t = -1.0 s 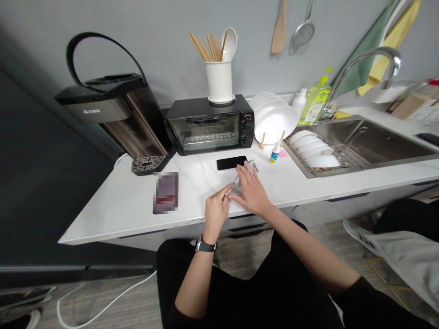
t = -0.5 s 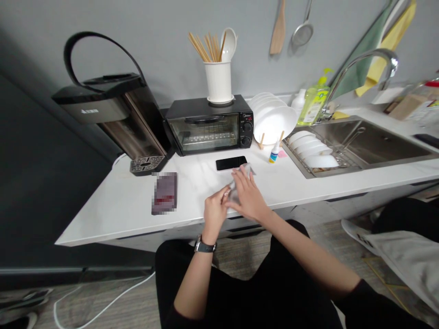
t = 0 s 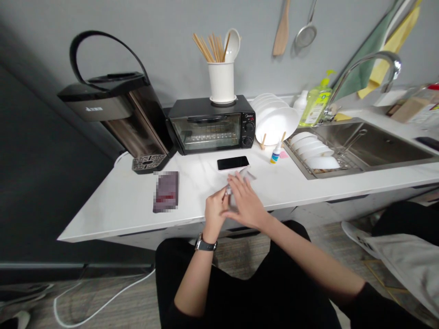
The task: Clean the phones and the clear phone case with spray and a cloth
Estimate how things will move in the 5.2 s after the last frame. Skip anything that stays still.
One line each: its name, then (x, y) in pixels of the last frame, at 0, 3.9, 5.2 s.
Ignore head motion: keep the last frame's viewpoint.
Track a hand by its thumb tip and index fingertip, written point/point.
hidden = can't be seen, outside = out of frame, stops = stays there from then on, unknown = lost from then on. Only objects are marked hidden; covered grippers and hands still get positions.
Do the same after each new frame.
clear phone case: (241, 177) hidden (231, 172)
right hand: (223, 211)/(229, 178) (223, 219)/(219, 185) (244, 178)/(238, 173)

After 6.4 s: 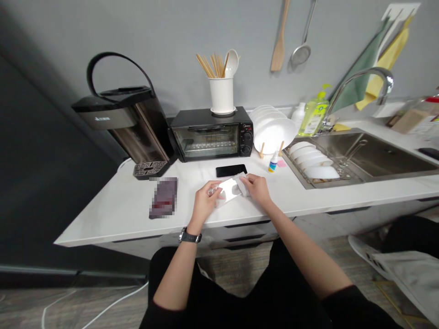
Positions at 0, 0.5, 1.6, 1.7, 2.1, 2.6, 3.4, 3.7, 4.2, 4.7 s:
clear phone case: (227, 190) (227, 191) (227, 190) (227, 190) (227, 189) (229, 183) (231, 185) (233, 185) (235, 186) (236, 188)
gray cleaning cloth: (242, 185) (243, 187) (240, 185) (242, 187) (241, 192) (248, 180) (250, 178) (223, 192) (219, 195) (237, 190)
left hand: (222, 189)/(221, 184) (223, 190)/(222, 185) (222, 189)/(221, 183) (223, 189)/(219, 182) (228, 192)/(228, 188) (225, 189)/(227, 186) (225, 191)/(229, 188) (228, 198)/(229, 197) stops
right hand: (242, 177)/(246, 187) (242, 177)/(245, 185) (242, 177)/(244, 185) (243, 176)/(247, 184) (248, 177)/(244, 177) (247, 178)/(246, 179) (253, 171)/(253, 184) (225, 196)/(217, 188) (224, 204)/(218, 187) (236, 200)/(229, 185)

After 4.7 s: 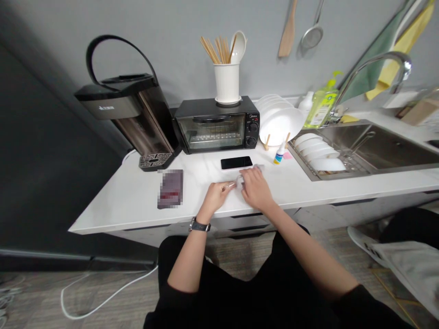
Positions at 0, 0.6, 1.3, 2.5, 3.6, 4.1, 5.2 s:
clear phone case: (241, 179) (239, 182) (239, 181) (225, 172) (236, 191) stops
left hand: (231, 189)/(234, 191) (231, 189)/(235, 190) (232, 186)/(237, 188) (222, 174)/(220, 169) (234, 182)/(233, 175) (235, 184)/(235, 177) (235, 184)/(235, 178)
right hand: (242, 191)/(234, 176) (240, 192)/(237, 178) (246, 188)/(245, 180) (253, 170)/(245, 173) unknown

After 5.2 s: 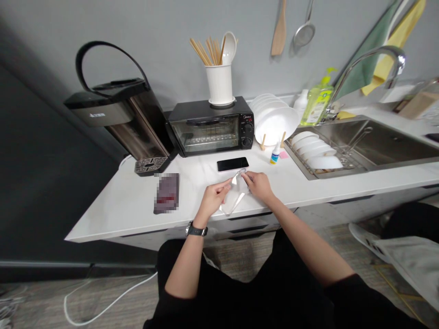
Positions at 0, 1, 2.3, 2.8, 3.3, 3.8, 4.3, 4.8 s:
clear phone case: (234, 195) (234, 196) (228, 182) (226, 181) (225, 178) (237, 190) stops
gray cleaning cloth: (241, 180) (242, 181) (230, 189) (229, 184) (255, 173) (247, 184) (242, 189) (242, 187)
left hand: (231, 186)/(231, 179) (232, 187)/(233, 181) (223, 181)/(229, 181) (222, 180)/(227, 183) (217, 181)/(218, 170) (237, 204)/(232, 185) (232, 204)/(213, 176) (231, 204)/(215, 177)
right hand: (241, 174)/(246, 183) (240, 177)/(243, 183) (220, 205)/(227, 182) (222, 198)/(224, 187) (270, 170)/(267, 183) (249, 191)/(243, 184) (242, 193)/(240, 188) (232, 202)/(233, 186)

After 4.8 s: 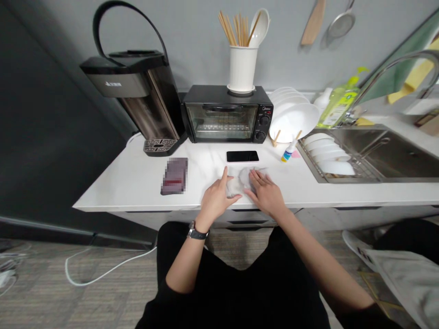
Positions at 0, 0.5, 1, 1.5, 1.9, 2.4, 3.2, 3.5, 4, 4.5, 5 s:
gray cleaning cloth: (250, 179) (232, 188) (244, 181) (239, 185) (235, 189) (242, 180) (248, 178) (235, 187) (251, 176) (259, 180) (272, 177)
left hand: (237, 195)/(225, 166) (233, 196)/(224, 166) (235, 195)/(226, 165) (236, 196)/(227, 166) (236, 196)/(229, 166) (238, 196)/(230, 166) (239, 196)/(231, 167) (234, 194)/(231, 168) (238, 194)/(231, 168) (238, 195)/(231, 169) (233, 173)/(230, 183)
right hand: (239, 192)/(241, 177) (229, 205)/(231, 186) (235, 200)/(235, 184) (234, 204)/(239, 181) (231, 206)/(234, 183) (237, 198)/(238, 180) (239, 196)/(242, 177) (228, 203)/(232, 182) (237, 196)/(241, 176) (253, 194)/(254, 177) (273, 178)/(271, 183)

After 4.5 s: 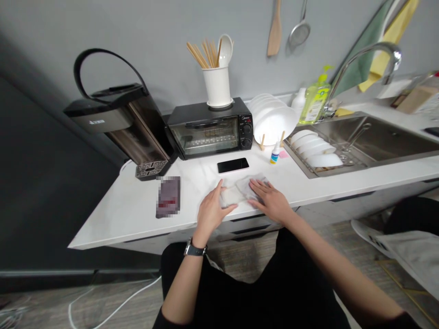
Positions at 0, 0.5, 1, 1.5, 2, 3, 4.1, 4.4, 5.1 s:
gray cleaning cloth: (252, 186) (264, 181) (274, 177) (275, 174) (273, 174) (251, 179) (260, 173) (247, 179) (233, 188)
lilac phone with black screen: (233, 164) (233, 164) (237, 164) (238, 172) (240, 187) (241, 186) (242, 188) (238, 191) (244, 184)
left hand: (235, 204)/(224, 180) (225, 184)/(225, 194) (236, 171)/(233, 159) (239, 180)/(233, 162) (237, 198)/(227, 176) (238, 196)/(235, 186) (238, 201)/(232, 184) (239, 201)/(227, 177) (234, 200)/(223, 175)
right hand: (249, 201)/(247, 184) (265, 183)/(265, 188) (272, 176)/(275, 185) (274, 173)/(277, 183) (282, 171)/(283, 183) (259, 182)/(254, 180) (263, 171)/(259, 166) (244, 188)/(240, 178) (226, 210)/(225, 191)

